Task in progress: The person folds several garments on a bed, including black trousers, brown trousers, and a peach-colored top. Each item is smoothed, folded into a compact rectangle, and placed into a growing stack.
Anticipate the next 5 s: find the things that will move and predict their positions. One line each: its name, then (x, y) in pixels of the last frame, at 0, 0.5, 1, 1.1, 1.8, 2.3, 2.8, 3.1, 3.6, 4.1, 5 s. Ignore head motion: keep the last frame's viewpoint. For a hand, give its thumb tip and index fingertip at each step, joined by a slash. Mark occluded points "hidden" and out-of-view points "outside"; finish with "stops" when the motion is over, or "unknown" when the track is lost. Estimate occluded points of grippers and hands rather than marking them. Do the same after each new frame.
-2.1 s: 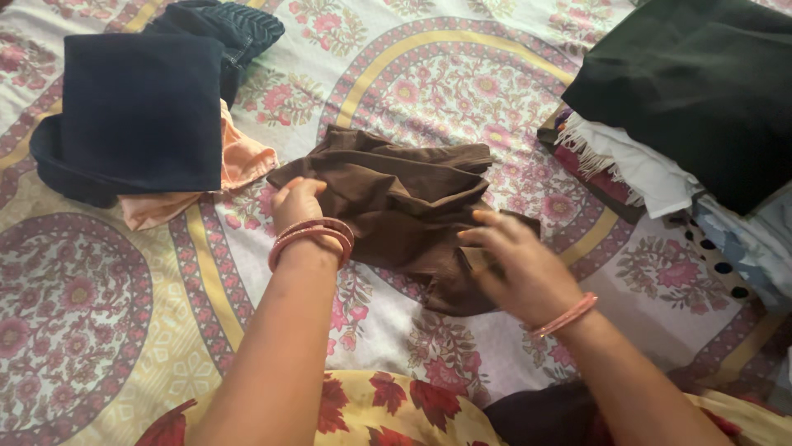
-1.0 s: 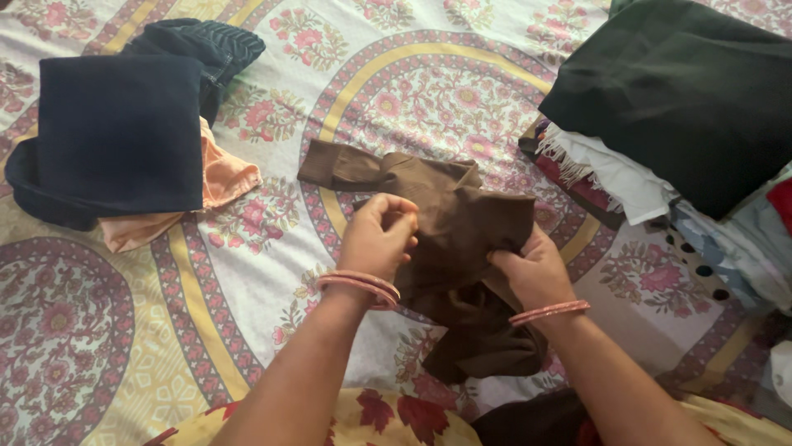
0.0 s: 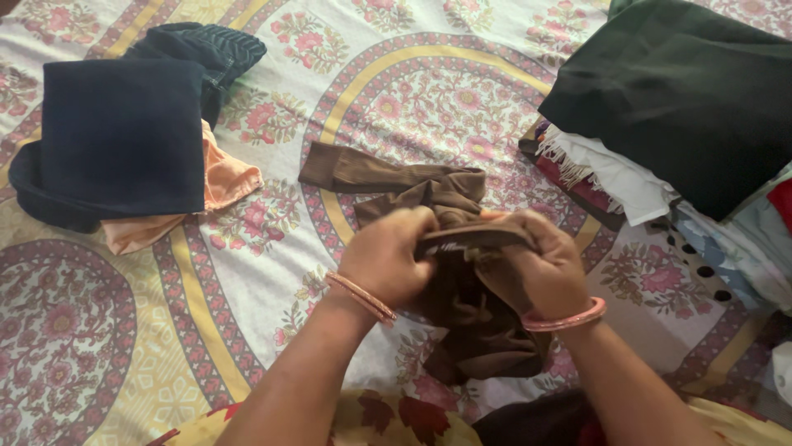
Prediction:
brown long-sleeved top: (460, 273) (480, 266) (473, 264) (468, 258) (502, 52) hidden hidden hidden hidden hidden hidden
left hand: (429, 255)/(428, 234) (395, 198)/(397, 207) (406, 203)/(417, 201) (379, 188)/(393, 180) unknown
right hand: (501, 241)/(491, 235) (579, 202)/(563, 198) (546, 205)/(538, 198) (529, 205)/(527, 199) unknown

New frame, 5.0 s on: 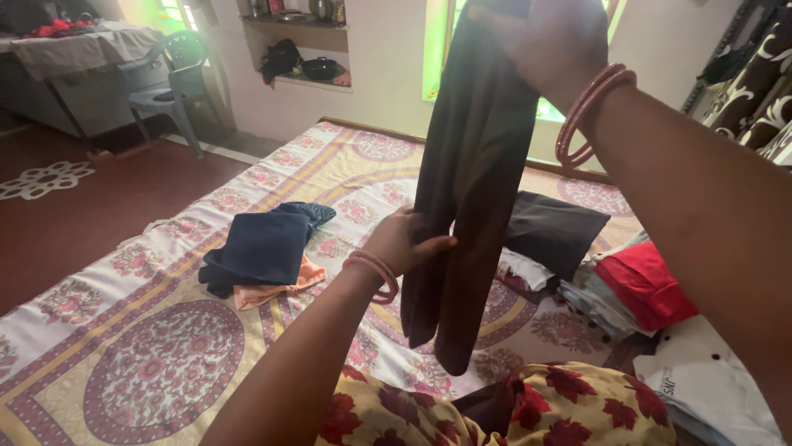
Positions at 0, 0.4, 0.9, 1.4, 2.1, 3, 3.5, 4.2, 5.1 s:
brown long-sleeved top: (473, 173) (463, 177) (435, 127) (431, 246) (436, 296) (440, 293) (437, 279) (430, 279) (426, 272)
left hand: (447, 243)/(432, 228) (366, 227)/(362, 229) (286, 112)/(286, 110) (325, 266)/(319, 275) (329, 326)/(324, 337) (315, 299)/(280, 296) (425, 232)/(414, 210) (415, 355)/(417, 326) (424, 337)/(439, 315)
right hand: (488, 21)/(515, 8) (501, 59)/(515, 50) (489, 53)/(497, 52) (480, 267)/(478, 262) (467, 358)/(458, 346) (474, 352)/(463, 346) (472, 352)/(461, 347) (455, 354)/(454, 337) (466, 338)/(469, 326)

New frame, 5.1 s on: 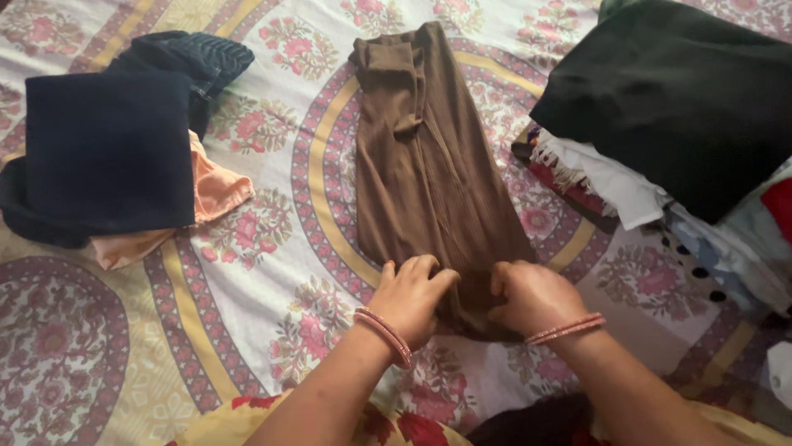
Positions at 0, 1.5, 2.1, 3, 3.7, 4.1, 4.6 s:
brown long-sleeved top: (427, 192) (438, 215) (428, 206) (432, 205) (429, 186) (446, 243) (438, 242)
left hand: (424, 312)/(449, 273) (418, 289)/(429, 281) (384, 301)/(366, 260) (376, 272)/(352, 235) (386, 280)/(389, 259) (385, 327)/(411, 301) (369, 202)/(373, 220)
right hand: (496, 318)/(501, 292) (550, 284)/(514, 260) (487, 272)/(500, 243) (510, 276)/(512, 232) (499, 269)/(499, 252) (542, 312)/(520, 304) (507, 220)/(506, 218)

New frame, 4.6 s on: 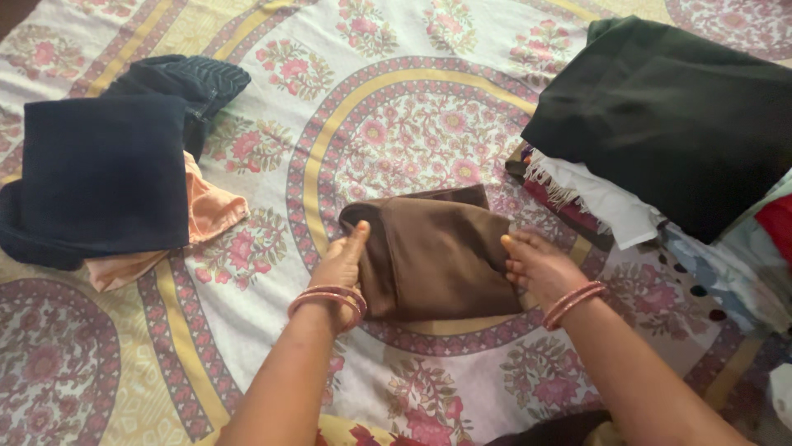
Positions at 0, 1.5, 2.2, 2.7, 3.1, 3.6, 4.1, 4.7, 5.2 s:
brown long-sleeved top: (433, 258) (434, 240) (438, 245) (433, 246) (439, 242) (439, 250) (450, 287) (434, 281) (412, 327)
left hand: (362, 218)/(367, 235) (411, 283)/(398, 282) (423, 271)/(417, 241) (373, 229)/(337, 219) (403, 244)/(395, 244) (419, 329)/(440, 317) (401, 240)/(366, 224) (364, 211)/(348, 186) (256, 302)/(246, 289)
right hand: (503, 235)/(502, 232) (473, 265)/(472, 245) (478, 259)/(493, 219) (476, 257)/(485, 217) (454, 333)/(423, 288) (483, 270)/(465, 232) (505, 360)/(468, 329) (534, 342)/(510, 316) (544, 338)/(513, 312)

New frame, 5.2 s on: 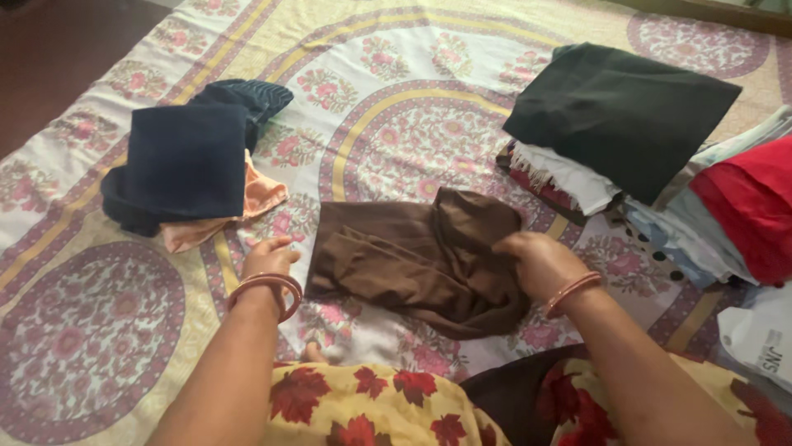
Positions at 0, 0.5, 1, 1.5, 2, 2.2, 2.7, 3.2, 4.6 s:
brown long-sleeved top: (421, 260) (421, 257) (467, 258) (463, 268) (454, 260) (456, 256) (476, 258) (444, 234) (437, 253)
left hand: (298, 251)/(290, 244) (364, 254)/(335, 224) (355, 245)/(351, 233) (348, 235)/(352, 225) (339, 223)/(343, 214) (353, 245)/(333, 230) (362, 243)/(350, 237) (283, 192)/(273, 178) (333, 240)/(329, 232)
right hand: (524, 263)/(500, 246) (444, 248)/(464, 206) (624, 256)/(610, 227) (563, 277)/(556, 261) (573, 281)/(573, 256) (582, 251)/(585, 234) (621, 266)/(641, 277) (631, 217)/(645, 202) (549, 252)/(553, 240)

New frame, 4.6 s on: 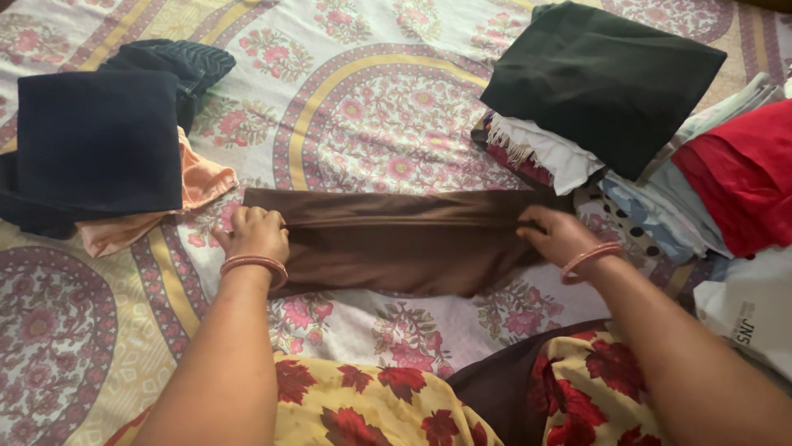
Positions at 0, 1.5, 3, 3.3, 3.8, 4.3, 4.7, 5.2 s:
brown long-sleeved top: (402, 242) (404, 237) (401, 245) (394, 246) (342, 247) (341, 251) (346, 246) (333, 245)
left hand: (285, 233)/(280, 224) (377, 291)/(371, 266) (349, 273)/(326, 226) (338, 246)/(313, 212) (352, 214)/(357, 219) (349, 249)/(350, 194) (356, 222)/(358, 194) (433, 180)/(426, 176)
right hand: (518, 235)/(521, 222) (479, 285)/(468, 273) (494, 267)/(510, 224) (518, 236)/(539, 251) (424, 269)/(441, 205) (438, 254)/(457, 231) (429, 275)/(451, 245) (425, 281)/(448, 256)

